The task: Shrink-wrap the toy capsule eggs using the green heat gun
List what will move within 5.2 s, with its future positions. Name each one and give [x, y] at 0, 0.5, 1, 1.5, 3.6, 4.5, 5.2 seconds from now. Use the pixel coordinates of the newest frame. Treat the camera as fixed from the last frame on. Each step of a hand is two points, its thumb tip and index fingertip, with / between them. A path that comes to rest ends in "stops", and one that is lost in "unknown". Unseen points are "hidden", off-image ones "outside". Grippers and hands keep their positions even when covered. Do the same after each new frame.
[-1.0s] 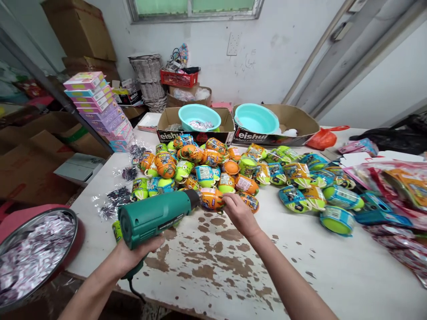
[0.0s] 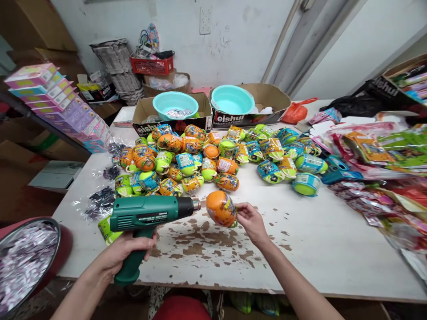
green heat gun: [147, 214] [172, 235] [168, 229] [148, 174] [167, 217] [212, 187] [193, 191]
orange capsule egg: [221, 208] [230, 208] [232, 255] hidden hidden hidden hidden
green egg with blue wrapper: [186, 164] [186, 164] [186, 164] [186, 164] [205, 225] [266, 309] hidden
left hand: [155, 241]/[157, 235] [176, 258]/[174, 261] [171, 254]/[168, 257] [164, 187]/[160, 186] [172, 237]/[166, 241] [213, 205]/[209, 204] [202, 208]/[198, 209]
right hand: [234, 213]/[237, 209] [233, 220]/[236, 217] [250, 258]/[250, 255] [249, 242]/[248, 233] [221, 225]/[215, 225] [287, 305]/[283, 294] [230, 183]/[229, 177]

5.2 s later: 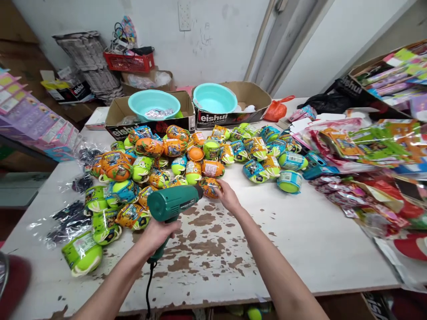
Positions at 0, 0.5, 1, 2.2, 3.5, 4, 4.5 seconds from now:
green heat gun: [172, 202] [163, 229] [151, 265] hidden [133, 214] [137, 238] hidden
orange capsule egg: [211, 188] [202, 216] [202, 216] [204, 256] hidden hidden hidden
green egg with orange wrapper: [177, 182] [177, 182] [177, 182] [177, 182] [176, 186] [177, 202] [183, 212]
right hand: [215, 187]/[214, 180] [239, 217]/[237, 209] [232, 220]/[229, 214] [225, 252]/[214, 249] [182, 183]/[176, 180] [189, 214]/[185, 205] [192, 220]/[189, 220]

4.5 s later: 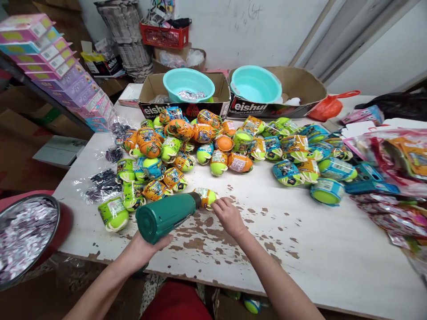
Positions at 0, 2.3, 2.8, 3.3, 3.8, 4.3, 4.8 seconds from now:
green heat gun: hidden [152, 227] [158, 228] [170, 244] [184, 270] outside [132, 232]
green egg with orange wrapper: [175, 180] [207, 196] [213, 179] [224, 199] [243, 228] [237, 279] outside
right hand: [215, 208]/[212, 207] [218, 205]/[218, 197] [221, 192]/[223, 185] [225, 215]/[228, 213] [245, 247]/[244, 241] [258, 296]/[248, 274] [258, 307]/[259, 290]

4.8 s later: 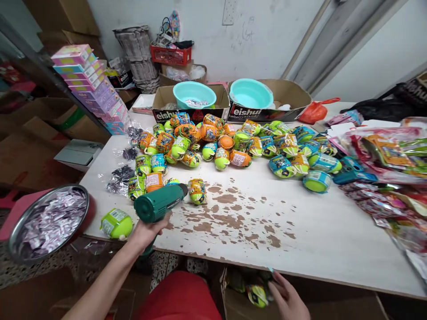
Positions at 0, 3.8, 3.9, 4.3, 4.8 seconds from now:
green heat gun: [159, 203] [67, 265] [87, 264] [95, 263] [105, 262]
green egg with green wrapper: [117, 224] hidden hidden [156, 218] [170, 212]
left hand: [168, 220]/[164, 226] [57, 300]/[66, 285] [79, 295]/[86, 278] unknown

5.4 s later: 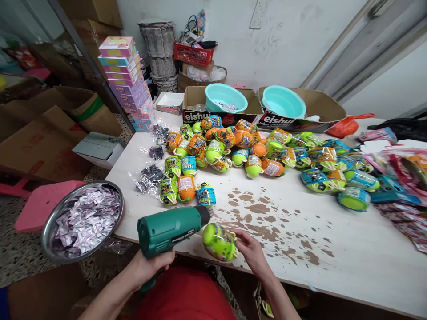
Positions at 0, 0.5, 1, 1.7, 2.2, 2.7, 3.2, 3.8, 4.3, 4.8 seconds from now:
green heat gun: [170, 230] [165, 240] [152, 203] [151, 200] [163, 190] [161, 206] [181, 230] [180, 226] [182, 206] [179, 212]
green egg with green wrapper: [220, 243] [287, 271] hidden hidden hidden hidden hidden hidden hidden hidden
orange capsule egg: [186, 188] [186, 188] [186, 188] [196, 186] [204, 181] [219, 184] [235, 199] [250, 217] [331, 300] hidden
left hand: [172, 261]/[171, 266] [172, 258]/[168, 264] [162, 220]/[160, 224] [153, 216]/[152, 221] [166, 207]/[164, 211] [169, 220]/[167, 230] [184, 249]/[181, 250] [182, 256]/[184, 256] [186, 226]/[183, 231] [183, 226]/[178, 230]
right hand: [234, 240]/[233, 232] [295, 285]/[290, 267] [251, 250]/[256, 236] [200, 201]/[199, 191] [214, 187]/[214, 184] [221, 200]/[222, 200] [233, 213]/[236, 213] [243, 229]/[244, 226] unknown

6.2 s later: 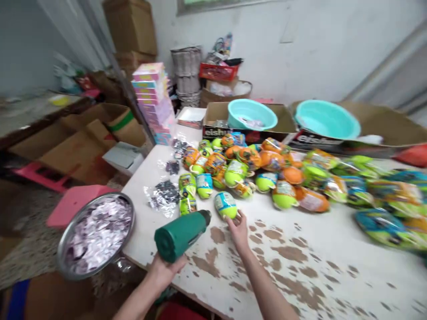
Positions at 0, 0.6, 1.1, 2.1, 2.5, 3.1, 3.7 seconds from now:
green heat gun: [180, 235] [189, 222] [201, 248] [148, 228] [146, 229] [157, 223] [178, 247]
green egg with blue wrapper: [225, 205] [234, 208] [241, 239] hidden hidden hidden hidden
green egg with green wrapper: [187, 204] [187, 204] [187, 204] [187, 204] [188, 213] [208, 242] [234, 253]
left hand: [188, 256]/[182, 261] [196, 241]/[192, 247] [203, 273]/[199, 271] [152, 248]/[146, 258] [150, 249]/[141, 259] [155, 253]/[156, 253] [177, 291]/[179, 288]
right hand: [228, 216]/[238, 209] [240, 218]/[243, 217] [245, 248]/[249, 244] unknown

